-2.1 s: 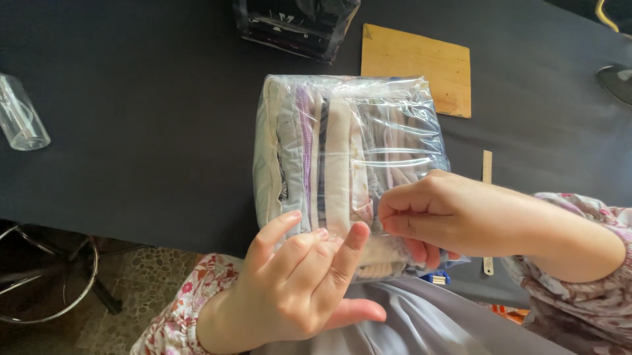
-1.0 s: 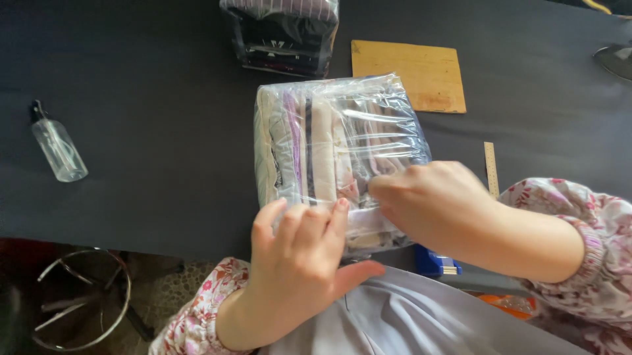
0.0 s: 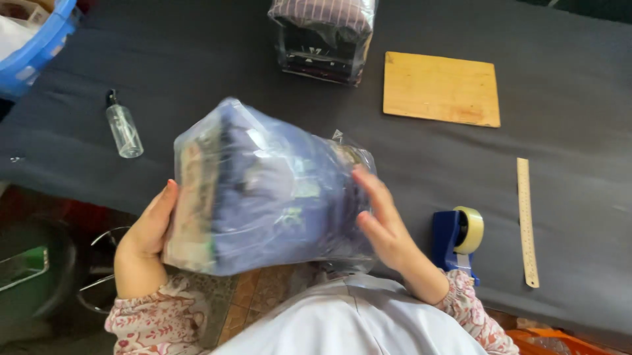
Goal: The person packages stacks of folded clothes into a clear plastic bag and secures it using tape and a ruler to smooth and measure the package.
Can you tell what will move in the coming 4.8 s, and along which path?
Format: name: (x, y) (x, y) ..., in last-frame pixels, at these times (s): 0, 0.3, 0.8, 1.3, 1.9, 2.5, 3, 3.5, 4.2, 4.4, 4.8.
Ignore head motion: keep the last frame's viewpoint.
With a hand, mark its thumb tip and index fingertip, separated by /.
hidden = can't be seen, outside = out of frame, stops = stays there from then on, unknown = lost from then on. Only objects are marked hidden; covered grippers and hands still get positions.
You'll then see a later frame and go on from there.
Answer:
clear plastic bag of folded clothes: (272, 192) (255, 210) (238, 204) (336, 174) (375, 170) (418, 182) (416, 165) (411, 162) (408, 153) (410, 140) (413, 142)
metal ruler: (526, 223) (526, 223) (526, 223) (526, 223) (526, 223) (526, 223) (526, 223) (514, 212) (384, 122) (368, 171) (420, 211)
left hand: (170, 182)/(211, 176) (152, 212)/(178, 207) (148, 190)/(158, 201) (224, 188)/(236, 190) (291, 138)/(313, 120) (380, 162)/(394, 128) (370, 262)/(375, 183) (411, 267)/(411, 239) (407, 259)/(437, 234) (418, 275)/(466, 226) (408, 214)/(388, 210)
right hand: (360, 215)/(358, 173) (361, 180)/(343, 184) (308, 186)/(294, 194) (432, 191)/(413, 180) (450, 240)/(451, 194) (455, 214)/(437, 195) (542, 244)/(567, 236) (519, 256)/(530, 249) (478, 183)/(463, 158) (453, 198)/(426, 172) (470, 224)/(436, 198)

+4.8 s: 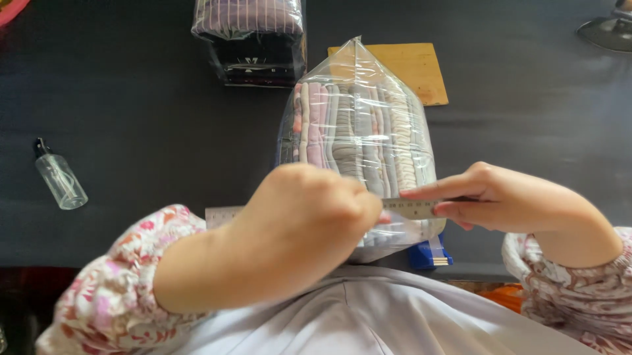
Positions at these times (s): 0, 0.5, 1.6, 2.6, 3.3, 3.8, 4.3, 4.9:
clear plastic bag of folded clothes: (357, 146) (371, 153) (377, 158) (366, 151) (367, 151) (363, 150) (365, 151) (370, 153)
metal ruler: (385, 209) (418, 197) (396, 183) (393, 222) (393, 235) (382, 234) (401, 230) (466, 130)
left hand: (367, 223)/(346, 222) (399, 182)/(364, 183) (399, 165)/(371, 173) (396, 187)/(372, 204) (387, 222)/(349, 226) (377, 208)/(358, 218) (380, 214)/(350, 220) (379, 214)/(351, 215)
right hand: (437, 211)/(400, 190) (453, 214)/(422, 192) (490, 196)/(444, 177) (414, 223)/(411, 195) (410, 225)/(407, 221) (401, 246)/(389, 201) (466, 225)/(460, 206) (544, 170)/(533, 159)

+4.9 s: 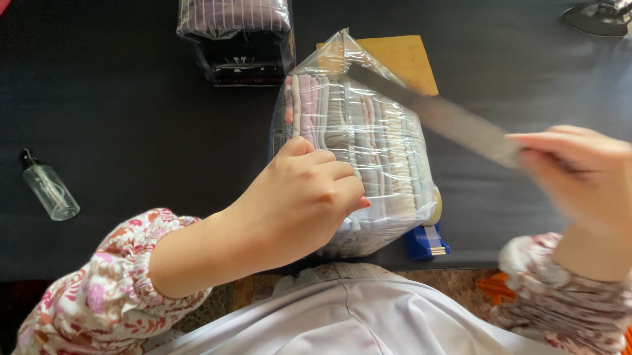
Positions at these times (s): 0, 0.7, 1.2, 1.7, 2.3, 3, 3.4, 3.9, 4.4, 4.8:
clear plastic bag of folded clothes: (354, 146) (346, 145) (351, 147) (348, 148) (347, 141) (349, 142) (345, 144) (334, 144) stops
metal ruler: (449, 120) (361, 216) (350, 215) (349, 211) (349, 213) (435, 212) (492, 172) (478, 163) stops
left hand: (364, 207)/(337, 209) (353, 200)/(334, 203) (326, 184)/(315, 189) (323, 211)/(310, 214) (336, 231)/(327, 211) (366, 234)/(368, 211) (366, 238)/(369, 215) (365, 237)/(355, 209) (359, 235)/(345, 205) (358, 236)/(342, 206)
right hand: (530, 159)/(519, 148) (406, 215)/(400, 189) (400, 216)/(396, 207) (396, 205)/(407, 206) (409, 190)/(404, 168) (502, 179)/(499, 166) (523, 219)/(531, 213) (440, 242)/(433, 235) (440, 251)/(434, 253) (437, 259)/(441, 268)

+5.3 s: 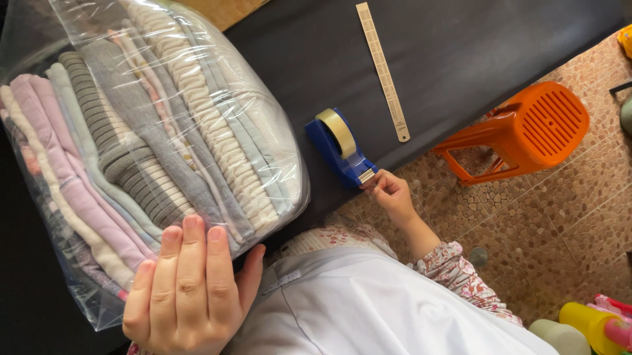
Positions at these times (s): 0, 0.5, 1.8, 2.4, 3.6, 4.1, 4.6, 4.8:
clear plastic bag of folded clothes: (156, 150) (153, 151) (162, 151) (154, 148) (178, 132) (156, 137) (153, 139) (151, 140)
left hand: (256, 242)/(210, 226) (258, 242)/(212, 225) (276, 266)/(210, 223) (253, 267)/(196, 233) (116, 293)/(111, 301) (90, 296)/(94, 302) (96, 295)/(91, 297) (90, 295)/(92, 300)
right hand: (373, 188)/(381, 193) (383, 180)/(390, 181) (238, 222)/(270, 190) (271, 324)/(195, 253) (384, 162)/(379, 152) (370, 164)/(364, 166) (374, 180)/(372, 185) (375, 183)/(379, 191)

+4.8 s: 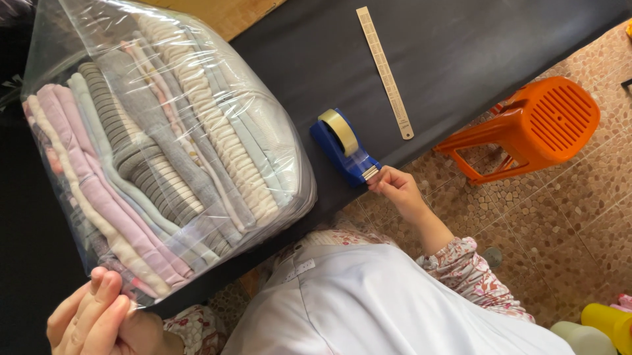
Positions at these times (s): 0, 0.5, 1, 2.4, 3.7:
clear plastic bag of folded clothes: (168, 150) (165, 155) (171, 156) (64, 204) (172, 151)
left hand: (117, 290)/(119, 295) (122, 299)/(118, 300) (135, 301)/(132, 306) (119, 342)/(120, 340) outside/(89, 352)
right hand: (378, 185)/(382, 192) (382, 188)/(389, 195) (382, 187)/(388, 192) (163, 278)/(196, 256) (373, 179)/(365, 171)

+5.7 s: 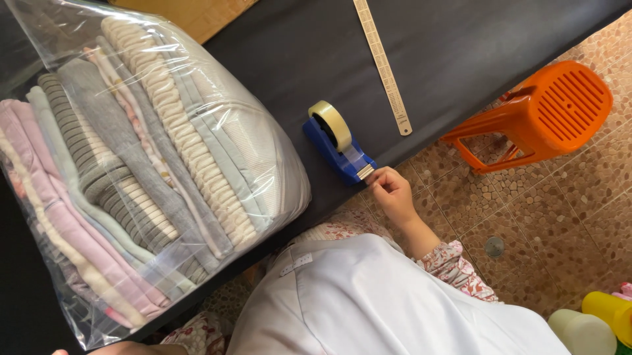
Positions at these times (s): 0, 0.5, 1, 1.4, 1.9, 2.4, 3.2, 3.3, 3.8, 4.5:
clear plastic bag of folded clothes: (146, 173) (146, 173) (157, 184) (148, 181) (165, 174) (203, 133) (242, 153) (249, 149) (217, 141) (201, 191)
piece of clear tape: (370, 177) (381, 164) (164, 303) (169, 301) (193, 283) hidden hidden hidden hidden hidden
right hand: (374, 184)/(378, 190) (401, 168)/(404, 178) (186, 268)/(229, 264) (191, 276)/(221, 268) (226, 247)/(285, 222) (283, 272)/(275, 283) (344, 158)/(329, 125) (335, 192)/(328, 156) (317, 218)/(284, 116) (269, 273)/(241, 244)

